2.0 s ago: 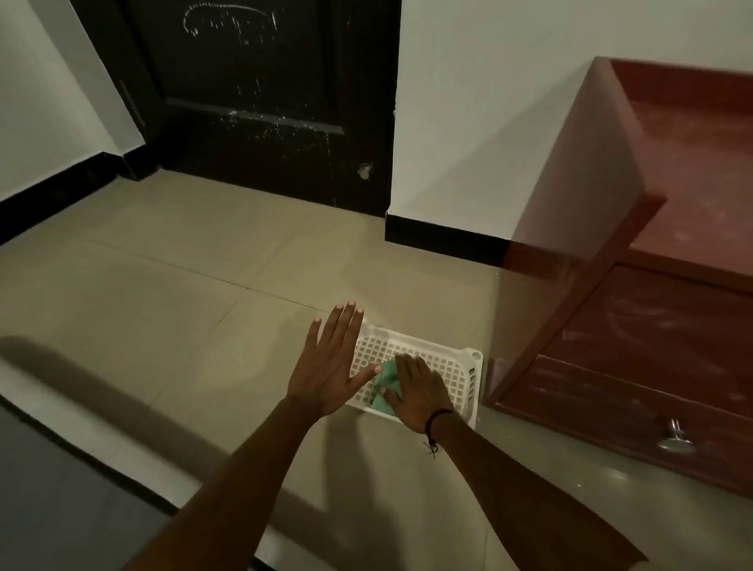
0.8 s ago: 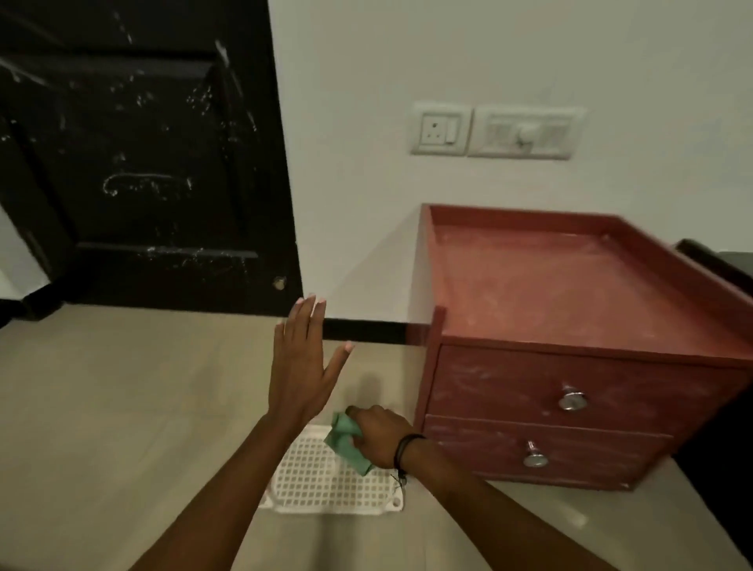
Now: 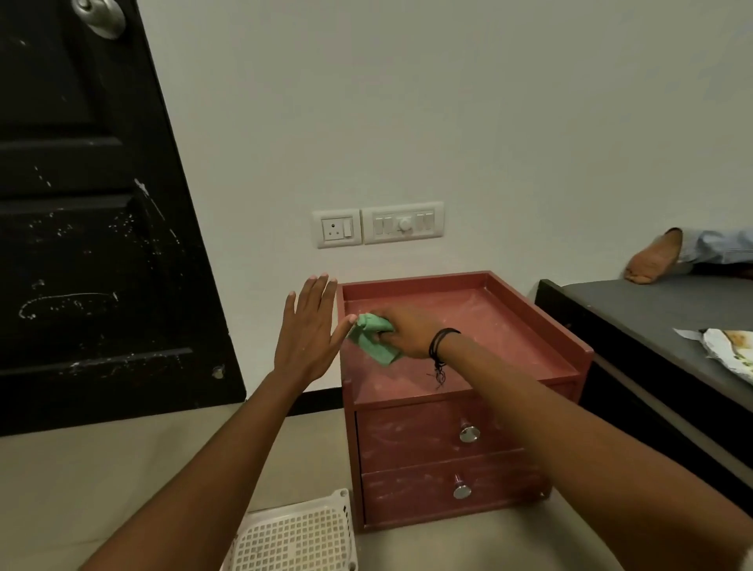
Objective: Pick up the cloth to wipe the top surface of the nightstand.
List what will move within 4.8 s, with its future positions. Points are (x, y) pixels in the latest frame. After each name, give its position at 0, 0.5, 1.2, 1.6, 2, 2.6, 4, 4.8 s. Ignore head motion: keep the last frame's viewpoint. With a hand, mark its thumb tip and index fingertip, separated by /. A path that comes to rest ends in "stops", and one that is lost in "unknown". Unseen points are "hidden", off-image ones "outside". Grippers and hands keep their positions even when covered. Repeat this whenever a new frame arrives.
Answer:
green cloth: (374, 337) (381, 325) (387, 363) (380, 351) (364, 303) (380, 385) (406, 360) (405, 302)
left hand: (349, 316)/(330, 282) (356, 342)/(348, 322) (368, 330)/(360, 326) (360, 323)/(353, 315) (358, 321)/(352, 305) (363, 323)/(350, 313) (384, 318)/(366, 305) (385, 323)/(372, 312)
right hand: (380, 336)/(379, 336) (398, 329)/(380, 319) (374, 376)/(372, 353) (365, 360)/(361, 344) (354, 307)/(352, 304) (368, 403)/(356, 379) (397, 369)/(388, 354) (397, 303)/(395, 298)

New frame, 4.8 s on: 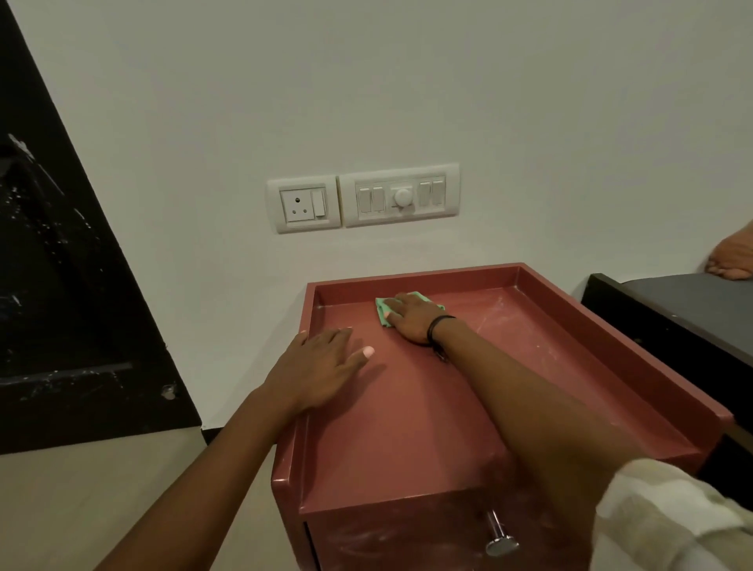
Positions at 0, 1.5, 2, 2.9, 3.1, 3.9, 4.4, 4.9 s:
green cloth: (404, 308) (440, 304) (501, 411) (483, 302) (510, 345) (503, 306) (501, 330) (498, 414)
left hand: (366, 349)/(352, 328) (402, 381)/(379, 349) (446, 377)/(428, 348) (453, 365)/(437, 344) (453, 365)/(437, 347) (455, 364)/(436, 344) (449, 357)/(441, 356) (421, 372)/(416, 372)
right hand: (391, 311)/(390, 301) (431, 308)/(427, 298) (482, 425)/(467, 390) (478, 303)/(472, 294) (502, 349)/(492, 334) (494, 305)/(494, 297) (493, 331)/(487, 315) (473, 420)/(469, 383)

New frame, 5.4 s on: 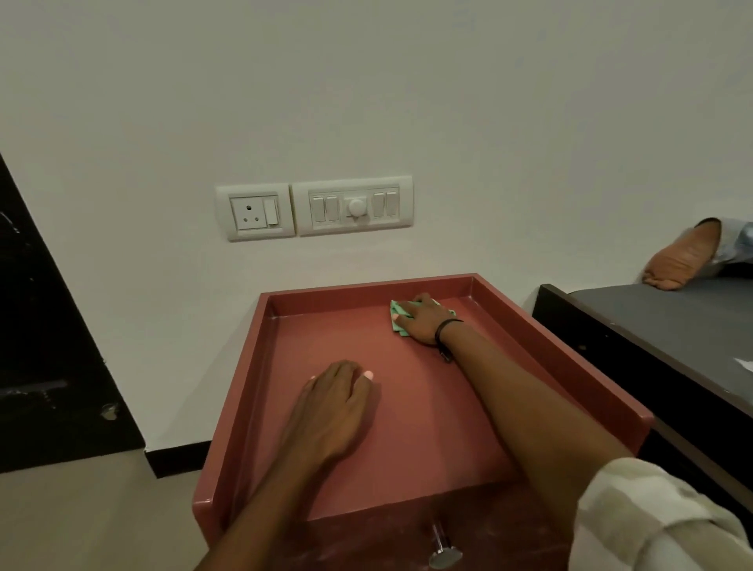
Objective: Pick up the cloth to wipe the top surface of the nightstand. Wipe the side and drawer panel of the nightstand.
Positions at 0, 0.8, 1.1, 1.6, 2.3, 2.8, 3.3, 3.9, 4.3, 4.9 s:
green cloth: (414, 316) (392, 459) (367, 379) (344, 328) (291, 462) (293, 332) (292, 357) (288, 499) (292, 510) (314, 549)
left hand: (364, 375)/(367, 374) (335, 390)/(342, 396) (315, 381)/(322, 375) (314, 374)/(317, 372) (226, 387)/(247, 413) (229, 381)/(242, 409) (225, 387)/(242, 411) (247, 411)/(249, 402) (241, 408)/(247, 392) (341, 488)/(337, 445)
right hand: (397, 316)/(401, 304) (361, 471)/(360, 425) (343, 387)/(344, 360) (323, 331)/(327, 316) (269, 468)/(261, 431) (279, 330)/(280, 324) (273, 355)/(275, 346) (250, 516)/(252, 473) (256, 518)/(265, 473) outside/(299, 537)

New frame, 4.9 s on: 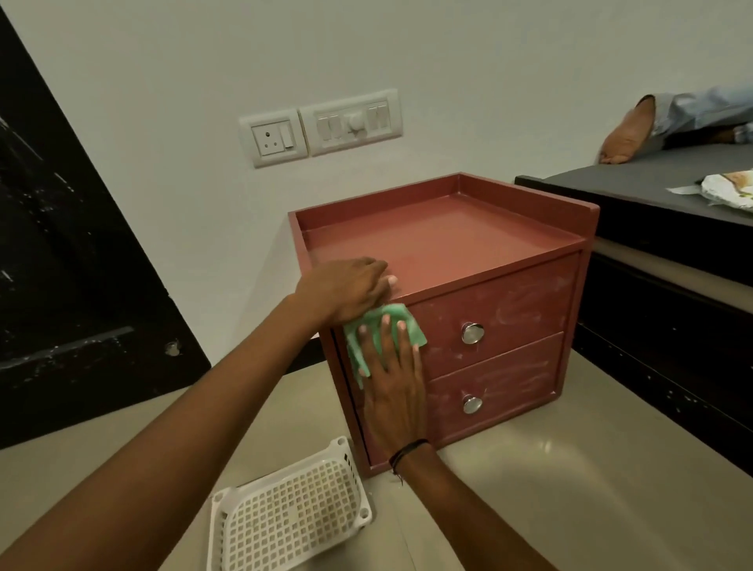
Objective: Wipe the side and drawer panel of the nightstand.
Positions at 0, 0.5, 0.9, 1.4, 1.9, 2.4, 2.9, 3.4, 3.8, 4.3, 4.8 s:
green cloth: (382, 334) (425, 321) (362, 367) (416, 327) (442, 352) (372, 396) (432, 366) (410, 329) (429, 322) (437, 317) (454, 299)
left hand: (396, 277)/(384, 270) (410, 289)/(405, 262) (410, 292)/(404, 265) (410, 290)/(405, 264) (411, 291)/(405, 265) (410, 290)/(404, 264) (412, 289)/(406, 264) (410, 293)/(406, 264) (410, 292)/(410, 263) (425, 279)/(413, 257) (447, 271)/(437, 254)
right hand: (368, 367)/(371, 325) (400, 344)/(423, 308) (335, 401)/(353, 358) (385, 354)/(411, 317) (421, 364)/(455, 341) (346, 419)/(372, 383) (407, 375)/(442, 355) (376, 353)/(403, 315) (404, 345)/(422, 307) (416, 342)/(437, 303) (449, 318)/(480, 285)

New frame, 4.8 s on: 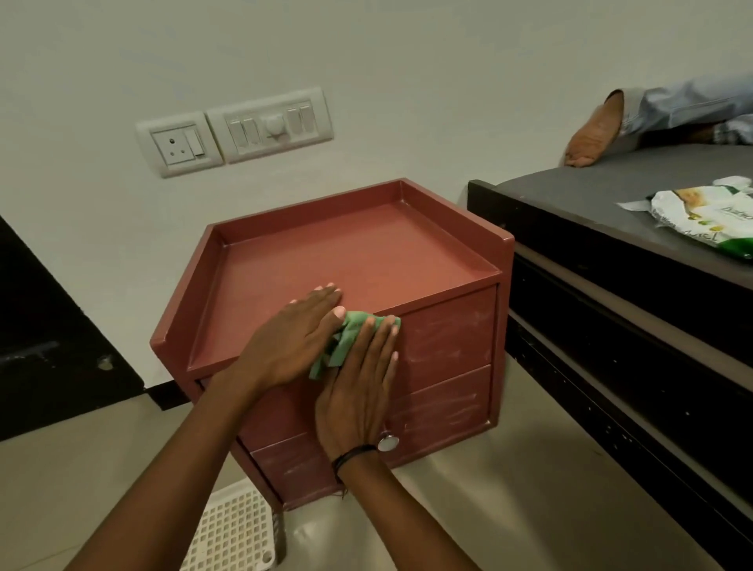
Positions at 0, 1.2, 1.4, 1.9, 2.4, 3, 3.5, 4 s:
green cloth: (352, 339) (434, 345) (373, 400) (462, 356) (416, 381) (368, 388) (346, 393) (322, 398)
left hand: (337, 312)/(338, 287) (374, 314)/(366, 284) (373, 315)/(366, 285) (355, 324)/(354, 289) (349, 329)/(347, 292) (343, 329)/(341, 297) unknown
right hand: (345, 360)/(381, 323) (422, 348)/(465, 341) (366, 413)/(405, 388) (456, 360)/(494, 349) (420, 382)/(441, 366) (376, 425)/(353, 370) unknown

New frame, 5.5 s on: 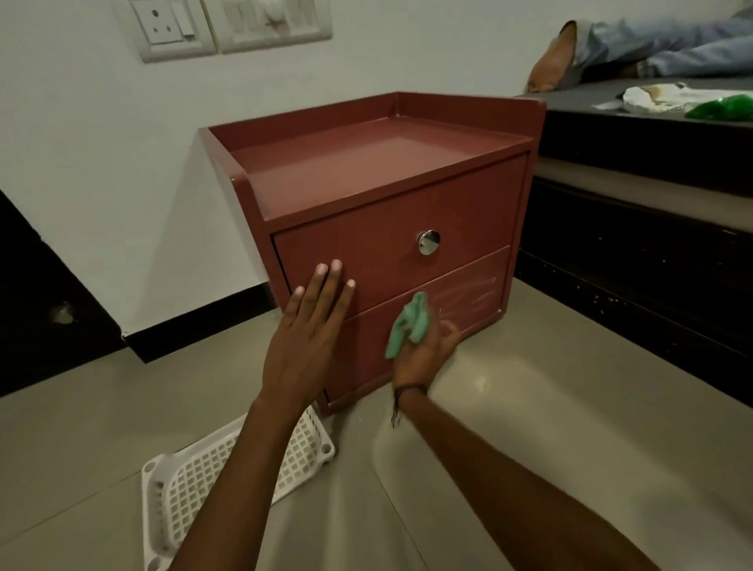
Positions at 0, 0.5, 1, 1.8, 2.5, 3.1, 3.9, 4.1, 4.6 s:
green cloth: (408, 324) (335, 386) (390, 361) (462, 275) (468, 312) (438, 326) (442, 306) (418, 321) (429, 338)
left hand: (304, 332)/(345, 276) (321, 335)/(345, 276) (323, 334)/(345, 275) (319, 334)/(345, 275) (340, 333)/(350, 279) (338, 336)/(348, 279) (335, 341)/(349, 281) (333, 342)/(347, 281) (330, 344)/(347, 283)
right hand: (399, 325)/(414, 316) (323, 388)/(328, 365) (387, 366)/(405, 351) (455, 278)/(467, 264) (467, 314)/(474, 304) (443, 335)/(448, 316) (444, 316)/(452, 297) (423, 346)/(414, 313) (435, 351)/(440, 328)

